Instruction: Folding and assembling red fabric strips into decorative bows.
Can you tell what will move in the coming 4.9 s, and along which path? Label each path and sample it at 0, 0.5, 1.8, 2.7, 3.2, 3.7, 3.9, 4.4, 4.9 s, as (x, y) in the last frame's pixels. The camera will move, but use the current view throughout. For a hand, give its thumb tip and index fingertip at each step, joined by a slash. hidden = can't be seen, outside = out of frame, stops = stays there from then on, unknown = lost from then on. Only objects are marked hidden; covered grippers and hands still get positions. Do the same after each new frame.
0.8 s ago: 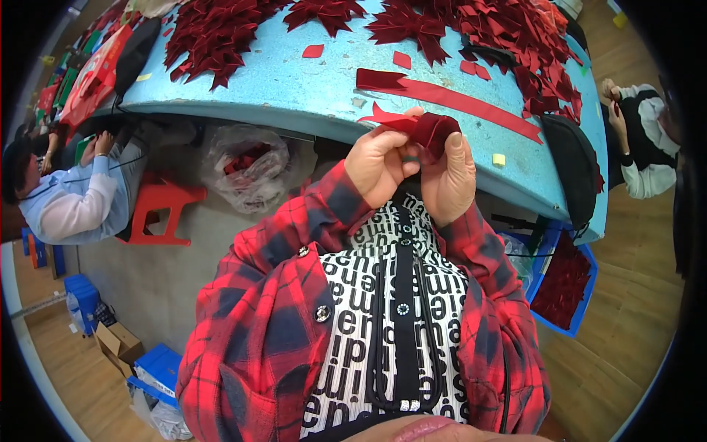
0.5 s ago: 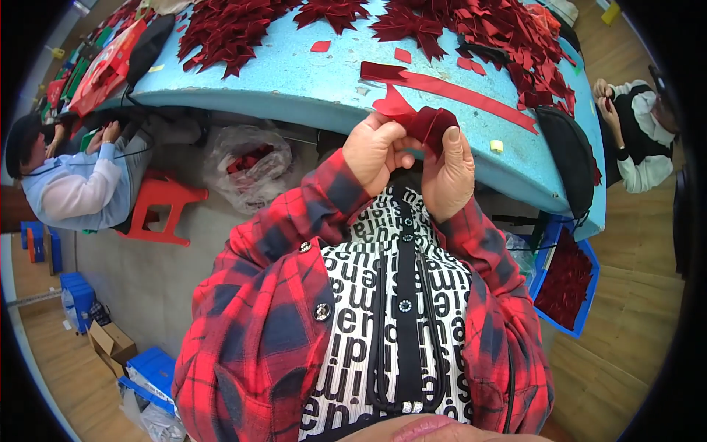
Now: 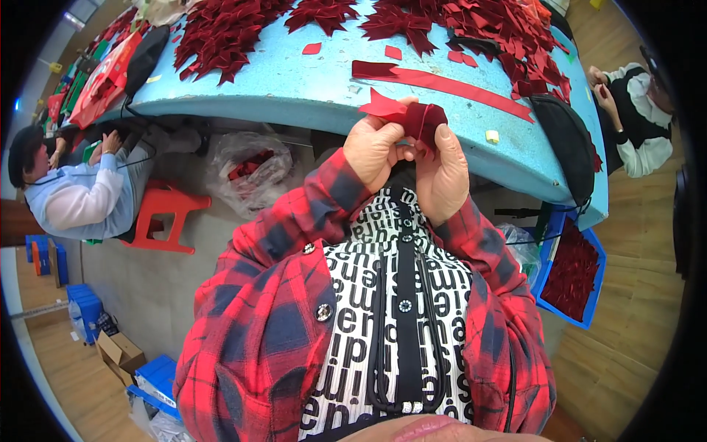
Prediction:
dark red velvet ribbon bow, partly folded: (415, 118) (391, 93) (431, 124) (431, 83) (453, 103) (461, 97) (466, 97) (458, 72) (458, 68)
left hand: (404, 123)/(413, 100) (400, 106)/(404, 72) (430, 130)/(443, 97) (437, 102)/(437, 72) (461, 115)/(466, 87) (465, 102)/(466, 79) (470, 108)/(474, 80) (457, 81)/(456, 55) (455, 77)/(451, 49)
right hand: (447, 127)/(424, 111) (471, 122)/(475, 98) (468, 138)/(479, 122) (492, 98)/(499, 72) (492, 101)/(485, 106) (503, 102)/(507, 96) (518, 101)/(523, 100) (519, 91)/(512, 84) (491, 86)/(495, 69)

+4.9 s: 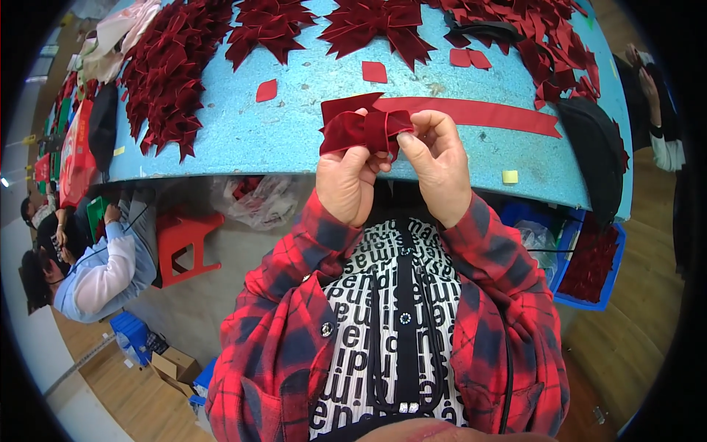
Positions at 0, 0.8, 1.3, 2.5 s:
dark red velvet ribbon bow, partly folded: (369, 130) (388, 144) (399, 147) (373, 132)
left hand: (365, 143)/(361, 112) (394, 151)/(388, 124) (395, 153)/(400, 131) (378, 142)/(373, 115)
right hand: (403, 138)/(412, 112) (426, 138)/(414, 116) (428, 136)/(424, 112) (420, 141)/(427, 120)

